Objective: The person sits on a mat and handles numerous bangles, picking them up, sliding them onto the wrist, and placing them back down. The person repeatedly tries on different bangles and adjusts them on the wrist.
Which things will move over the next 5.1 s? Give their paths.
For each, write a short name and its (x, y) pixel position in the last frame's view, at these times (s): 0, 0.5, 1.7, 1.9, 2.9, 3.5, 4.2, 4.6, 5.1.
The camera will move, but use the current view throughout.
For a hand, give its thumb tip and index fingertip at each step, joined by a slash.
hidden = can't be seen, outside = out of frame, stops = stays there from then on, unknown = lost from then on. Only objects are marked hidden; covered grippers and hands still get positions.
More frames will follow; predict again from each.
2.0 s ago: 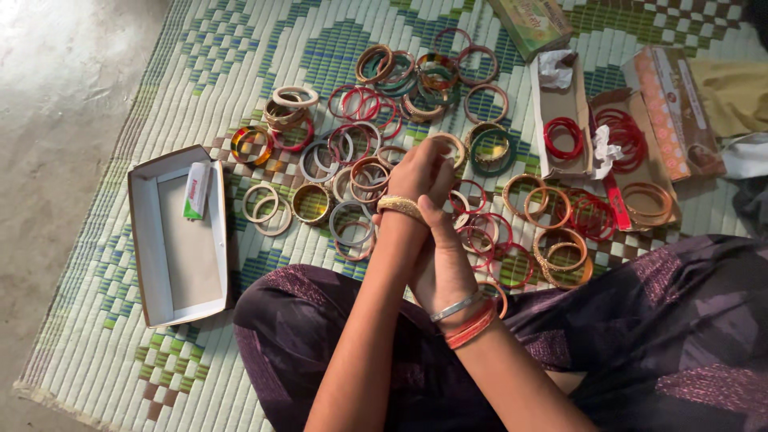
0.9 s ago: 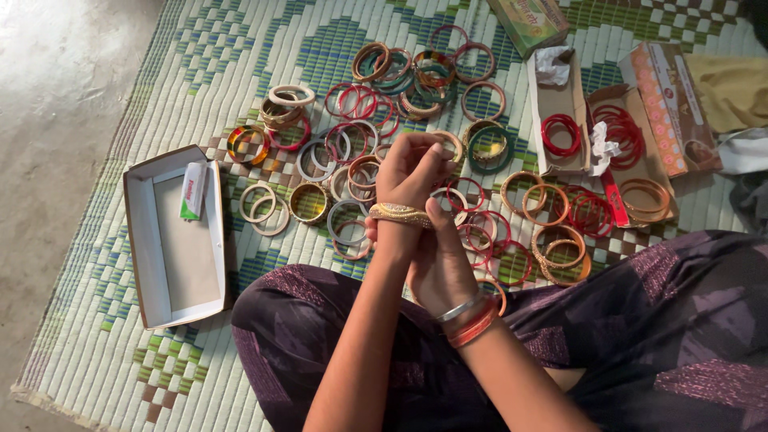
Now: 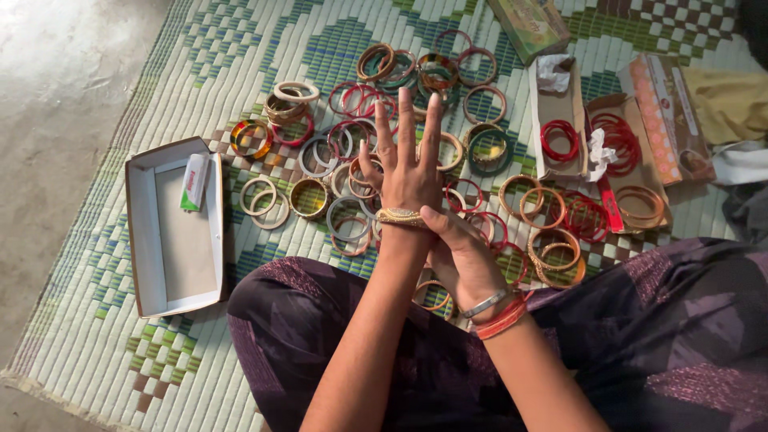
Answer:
wide ornate gold bangle: (402, 218) (388, 240) (395, 224) (393, 226) (392, 242) (389, 230) (407, 246) (410, 235) (365, 222)
left hand: (417, 146)/(433, 99) (417, 151)/(401, 101) (455, 165)/(448, 142) (446, 148)/(445, 126) (439, 164)/(436, 144) (476, 216)/(463, 200) (434, 269)/(420, 259) (447, 261)/(433, 247) (399, 166)/(399, 165)
right hand: (431, 213)/(413, 208) (412, 227)/(409, 235) (425, 223)/(405, 211) (432, 217)/(417, 227) (438, 245)/(425, 246) (637, 183)/(636, 176) (607, 194)/(611, 184) (599, 198)/(600, 186) (566, 222)/(551, 215)

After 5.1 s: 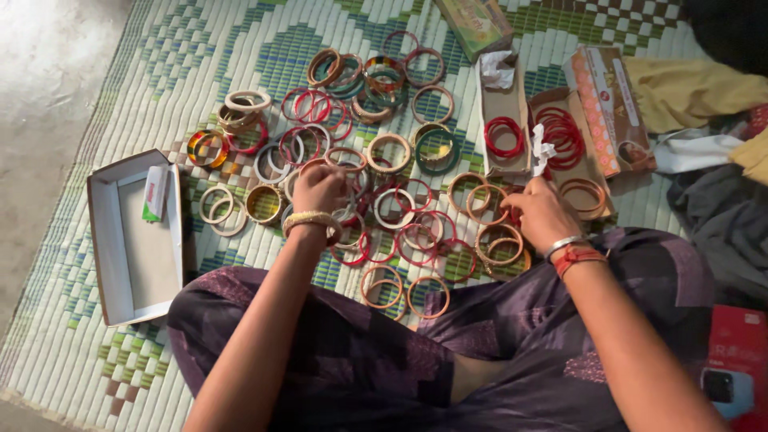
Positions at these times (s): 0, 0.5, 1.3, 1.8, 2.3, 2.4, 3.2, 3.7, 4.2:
wide ornate gold bangle: (312, 222) (325, 235) (377, 260) (382, 263) (384, 263) (386, 263) (390, 284) (347, 314) (336, 209)
thin orange-gold bangle: (487, 204) (486, 190) (445, 205) (445, 213) (452, 222) (453, 221) (436, 276) (362, 297) (344, 204)
left hand: (342, 166)/(344, 165) (365, 172)/(364, 167) (439, 207)/(451, 209) (439, 222)/(454, 206) (447, 232)/(458, 216) (450, 234)/(459, 217) (436, 291)/(440, 292) (436, 231)/(438, 218) (366, 216)/(361, 214)
right hand: (516, 213)/(501, 206) (507, 210)/(503, 202) (460, 234)/(461, 224) (446, 242)/(458, 190) (438, 247)/(445, 187) (439, 245)/(443, 188) (417, 271)/(407, 219) (425, 257)/(413, 190) (457, 223)/(472, 169)

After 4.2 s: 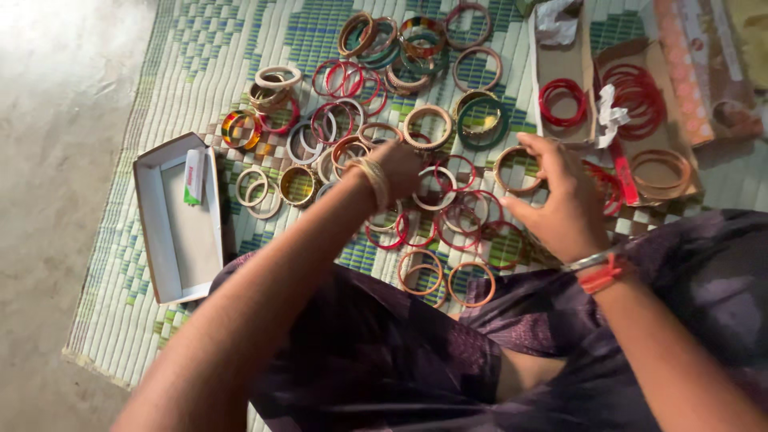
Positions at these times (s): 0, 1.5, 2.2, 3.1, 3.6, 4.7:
wide ornate gold bangle: (371, 181) (468, 229) (563, 165) (548, 163) (546, 167) (544, 178)
thin orange-gold bangle: (379, 175) (475, 230) (548, 167) (526, 214) (441, 180) (374, 149)
left hand: (402, 187)/(397, 186) (486, 236)/(489, 227) (487, 203)/(503, 174) (502, 235)/(512, 214) (445, 178)/(450, 181) (382, 137)/(384, 109)
right hand: (503, 197)/(522, 134) (458, 266)/(452, 197) (543, 190)/(544, 140) (517, 180)/(559, 192) (513, 173)/(539, 157) (399, 168)/(385, 151)

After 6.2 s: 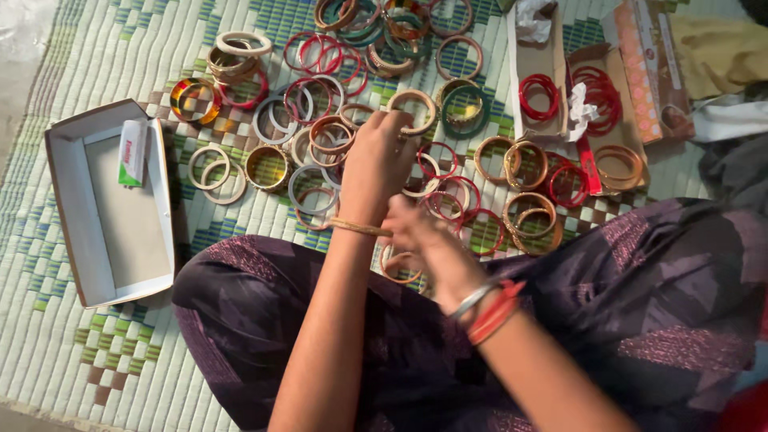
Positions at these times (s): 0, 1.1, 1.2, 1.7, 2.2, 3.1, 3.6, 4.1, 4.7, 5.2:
wide ornate gold bangle: (526, 166) (442, 145) (438, 145) (430, 165) (413, 197) (358, 197) (342, 233) (340, 239) (364, 238) (388, 235)
thin orange-gold bangle: (359, 227) (378, 233) (372, 234) (379, 233) (396, 237) (351, 194) (342, 239) (343, 249) (365, 246) (392, 240)
red bangle: (437, 160) (437, 160) (437, 160) (437, 160) (437, 160) (437, 160) (437, 160) (437, 160) (437, 160) (451, 176)
left hand: (415, 143)/(408, 124) (444, 154)/(464, 127) (436, 153)/(456, 121) (454, 140)/(440, 90) (462, 167)/(467, 125) (386, 227)/(382, 220) (408, 181)/(406, 168) (376, 205)/(379, 203) (387, 219)/(381, 217) (431, 197)/(430, 195)
right hand: (410, 212)/(392, 218) (450, 187)/(470, 160) (444, 184)/(464, 164) (448, 156)/(440, 151) (433, 185)/(418, 180) (591, 158)/(589, 153) (569, 167)/(569, 158) (541, 187)/(541, 177) (532, 186)/(532, 177) (533, 186)/(532, 178)

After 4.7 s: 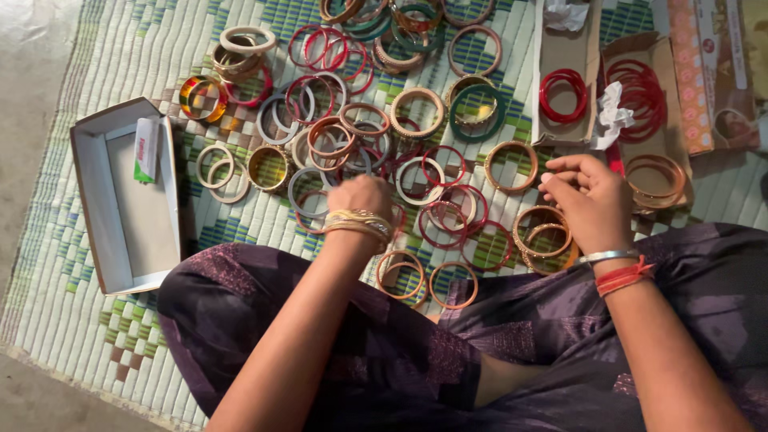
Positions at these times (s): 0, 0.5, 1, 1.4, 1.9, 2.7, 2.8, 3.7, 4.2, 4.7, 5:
wide ornate gold bangle: (359, 221) (387, 218) (378, 216) (395, 234) (412, 240) (423, 264) (424, 266) (423, 265) (429, 269) (442, 274) (446, 269)
thin orange-gold bangle: (354, 232) (382, 227) (372, 226) (381, 239) (398, 241) (407, 264) (408, 266) (408, 265) (414, 270) (427, 274) (433, 271)
red bangle: (444, 166) (447, 162) (441, 162) (484, 184) (487, 213) (475, 237) (477, 242) (480, 240) (471, 216) (461, 220) (457, 214)
left hand: (378, 205)/(375, 202) (429, 184)/(429, 181) (443, 166)/(443, 169) (474, 195)/(498, 195) (488, 243)/(504, 244) (475, 288)/(480, 286) (476, 288)/(481, 285) (492, 278)/(510, 263) (485, 283)/(496, 274) (497, 271)/(510, 257) (505, 262)/(515, 250)
right hand: (546, 178)/(549, 167) (548, 178)/(550, 167) (517, 185)/(537, 150) (462, 227)/(478, 162) (458, 254)/(476, 188) (457, 277)/(457, 216) (457, 278)/(457, 215) (456, 269)/(451, 202) (461, 257)/(454, 213) (456, 257)/(446, 218) (458, 257)/(446, 216)

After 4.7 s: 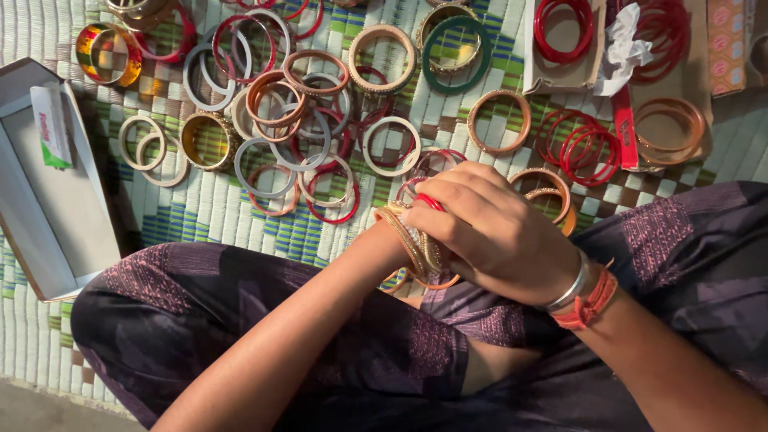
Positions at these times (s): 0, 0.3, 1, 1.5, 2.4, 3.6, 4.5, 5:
wide ornate gold bangle: (419, 241) (422, 237) (359, 263) (353, 247) (343, 252) (364, 278) (341, 266) (346, 270)
thin orange-gold bangle: (402, 242) (408, 240) (351, 276) (347, 259) (335, 266) (351, 293) (333, 280) (337, 286)
red bangle: (432, 206) (427, 200) (380, 232) (374, 208) (371, 221) (394, 241) (371, 231) (374, 234)
red bangle: (592, 156) (592, 156) (585, 141) (582, 135) (552, 111) (479, 202) (463, 159) (452, 165)
left hand: (480, 234)/(494, 217) (488, 224)/(500, 209) (474, 192)/(479, 162) (437, 162)/(431, 151) (458, 147)/(474, 131) (485, 219)/(490, 214) (481, 146)/(492, 165) (487, 177)/(496, 168)
right hand: (430, 247)/(411, 210) (431, 246)/(412, 205) (493, 212)/(507, 146) (571, 152)/(592, 151) (577, 126)/(574, 112) (457, 243)/(436, 161) (466, 205)/(456, 131) (467, 211)/(450, 131)

